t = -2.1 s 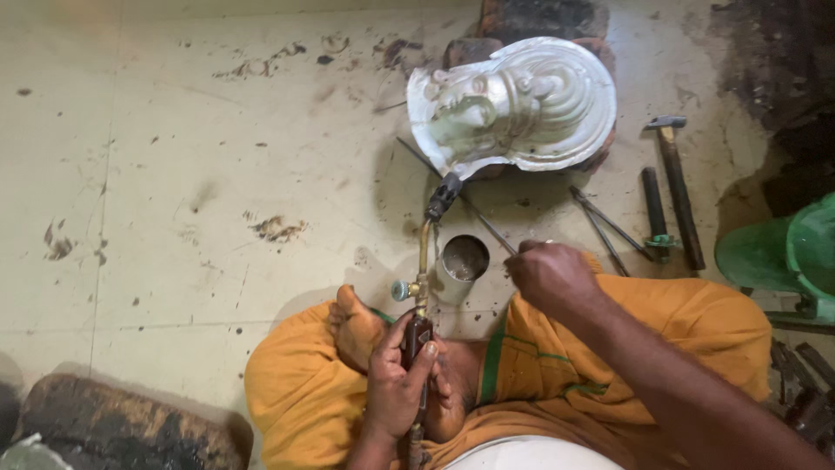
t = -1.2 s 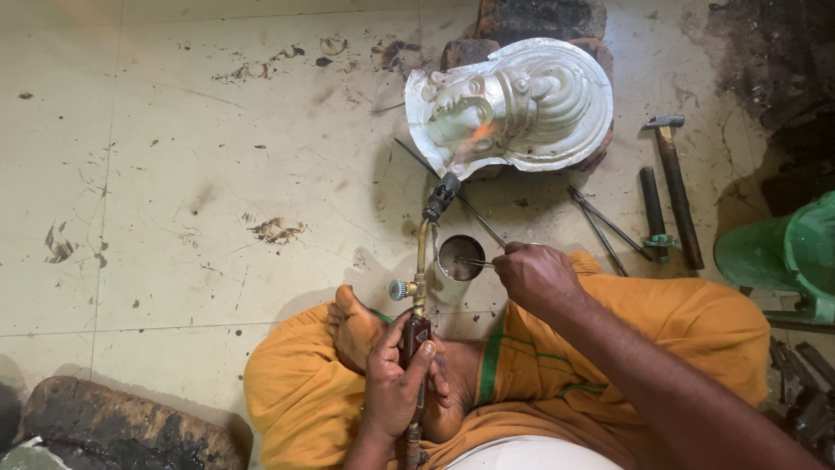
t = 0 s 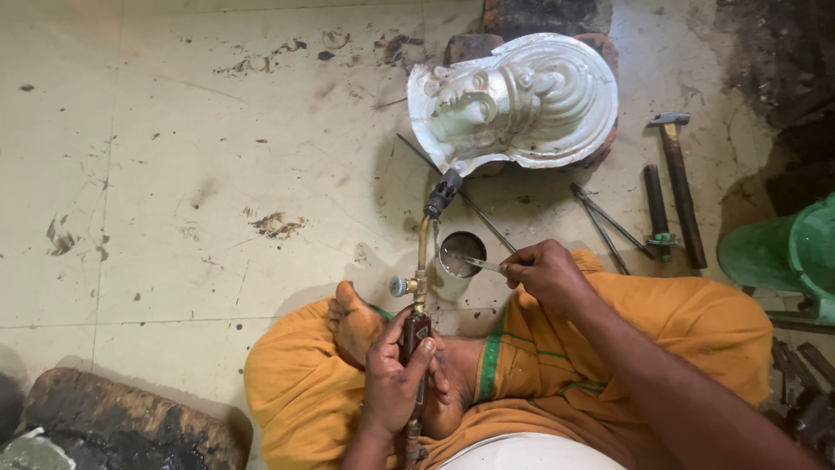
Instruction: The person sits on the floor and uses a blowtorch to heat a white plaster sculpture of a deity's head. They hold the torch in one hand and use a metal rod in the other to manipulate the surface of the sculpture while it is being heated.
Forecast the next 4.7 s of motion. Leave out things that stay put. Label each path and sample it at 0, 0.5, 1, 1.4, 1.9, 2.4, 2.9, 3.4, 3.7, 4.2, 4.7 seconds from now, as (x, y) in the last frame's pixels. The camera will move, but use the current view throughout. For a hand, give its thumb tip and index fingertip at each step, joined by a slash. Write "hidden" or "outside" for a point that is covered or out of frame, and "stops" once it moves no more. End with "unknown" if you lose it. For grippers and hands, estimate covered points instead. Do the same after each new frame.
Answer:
metal tweezers: (491, 266) (486, 266) (487, 269) (488, 269) (487, 267) (495, 270) (622, 171) (606, 165) (605, 167) (606, 163) (608, 157)
right hand: (505, 269)/(507, 273) (504, 281)/(502, 278) (501, 283)/(498, 273) (503, 281)/(499, 276) (501, 280)/(496, 270) (510, 282)/(506, 272) (653, 195)/(648, 182) (649, 189)/(626, 168) (649, 189)/(623, 168) (639, 183)/(624, 165) (627, 167)/(623, 162)

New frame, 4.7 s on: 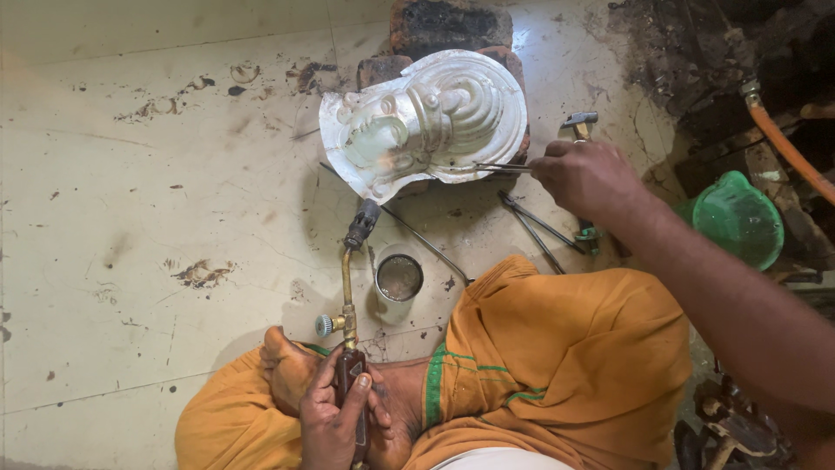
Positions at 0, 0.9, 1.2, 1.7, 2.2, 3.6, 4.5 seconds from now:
brass blowtorch with brown handle: (350, 321) (347, 320) (346, 320) (344, 320) (357, 319) (452, 274) (444, 277)
metal tweezers: (517, 167) (512, 161) (512, 159) (510, 157) (505, 254) (548, 274) (548, 274)
left hand: (365, 376)/(360, 350) (362, 377)/(354, 346) (362, 377)/(353, 346) (360, 378)/(355, 349) (371, 377)/(361, 343) (449, 347)/(442, 308) (442, 343)/(430, 303)
right hand: (534, 174)/(530, 170) (531, 161)/(525, 157) (532, 159)/(524, 158) (537, 158)/(522, 155) (529, 258)/(524, 256) (436, 275)/(439, 257) (422, 291)/(453, 277)

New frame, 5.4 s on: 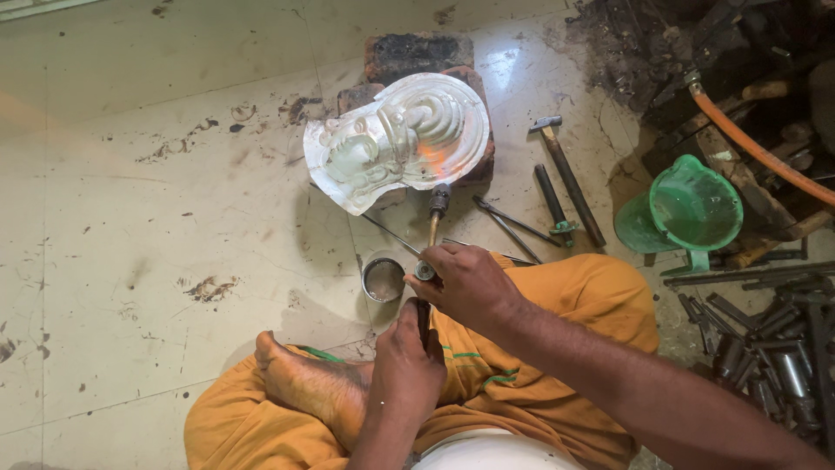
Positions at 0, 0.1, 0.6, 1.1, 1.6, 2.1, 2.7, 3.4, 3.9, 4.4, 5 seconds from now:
long thin metal rod: (385, 230) (385, 230) (385, 230) (385, 230) (385, 230) (385, 230) (385, 230) (410, 244) (640, 260) (587, 207) (579, 210)
left hand: (432, 333)/(423, 307) (431, 334)/(423, 308) (431, 335)/(422, 306) (431, 333)/(421, 307) (430, 333)/(418, 301) (432, 334)/(413, 291) (425, 332)/(407, 304) (419, 328)/(404, 303) (427, 324)/(413, 304) (424, 324)/(412, 307) (425, 315)/(416, 312)
right hand: (409, 283)/(431, 269) (408, 284)/(431, 269) (407, 282)/(425, 265) (410, 282)/(422, 262) (411, 284)/(423, 264) (404, 299)/(414, 240) (449, 272)/(446, 265) (476, 266)/(477, 260) (689, 291)/(697, 280) (676, 268)/(681, 255) (658, 260)/(662, 254)

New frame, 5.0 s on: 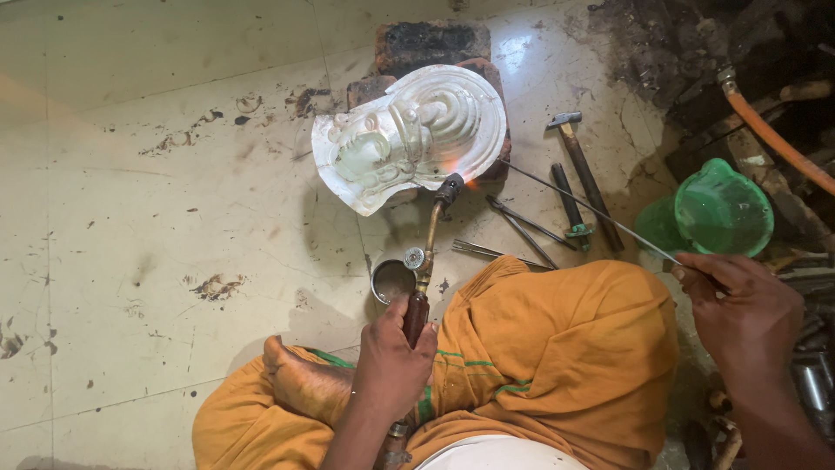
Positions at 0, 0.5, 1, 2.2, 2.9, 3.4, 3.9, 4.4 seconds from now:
long thin metal rod: (603, 215) (605, 214) (600, 220) (587, 221) (557, 199) (553, 198) (554, 198) (569, 205)
left hand: (435, 321)/(425, 316) (435, 323)/(427, 321) (434, 322)/(425, 322) (432, 324)/(425, 321) (423, 329)/(419, 315) stops
right hand: (684, 267)/(688, 262) (688, 269)/(691, 261) (687, 270)/(689, 263) (673, 261)/(675, 260) (639, 230)/(632, 222) (640, 229)/(632, 220) (643, 225)/(633, 221) (657, 250)/(656, 242)

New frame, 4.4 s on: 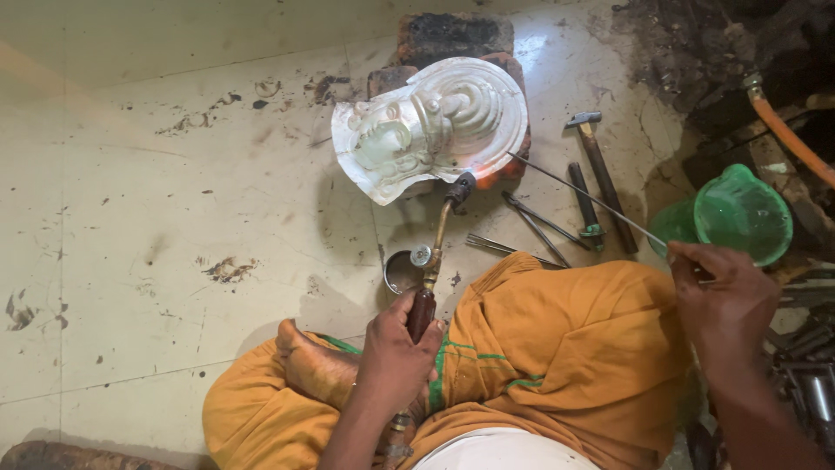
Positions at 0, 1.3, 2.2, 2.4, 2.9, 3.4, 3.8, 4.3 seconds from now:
left hand: (439, 323)/(432, 300) (445, 324)/(442, 315) stops
right hand: (680, 255)/(680, 246) (655, 267)/(661, 265) (660, 262)/(665, 261) (658, 264)/(662, 262) stops

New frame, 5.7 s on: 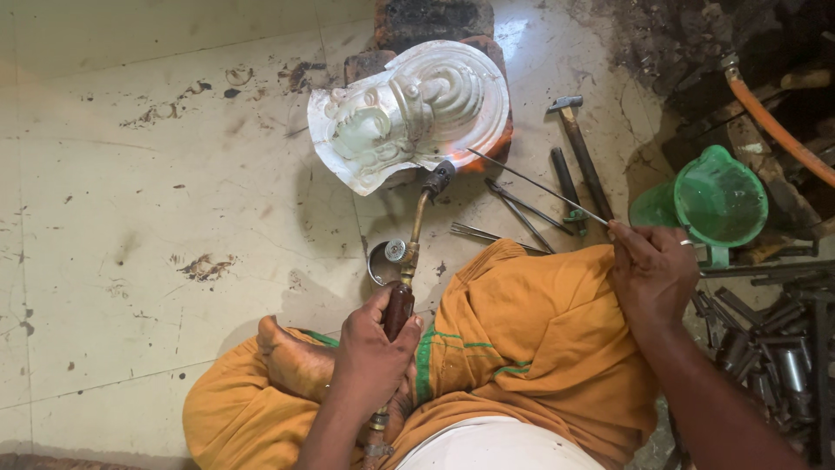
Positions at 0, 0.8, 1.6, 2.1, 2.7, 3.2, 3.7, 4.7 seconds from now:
long thin metal rod: (551, 192) (548, 193) (544, 193) (544, 193) (597, 190) (604, 164) (571, 167) (564, 151)
right hand: (614, 236)/(612, 224) (613, 239)/(608, 224) (612, 240)/(607, 224) (611, 240)/(606, 224) (637, 232)/(641, 221) (691, 210)/(689, 202) (664, 187)/(649, 184) (659, 171)/(647, 164)

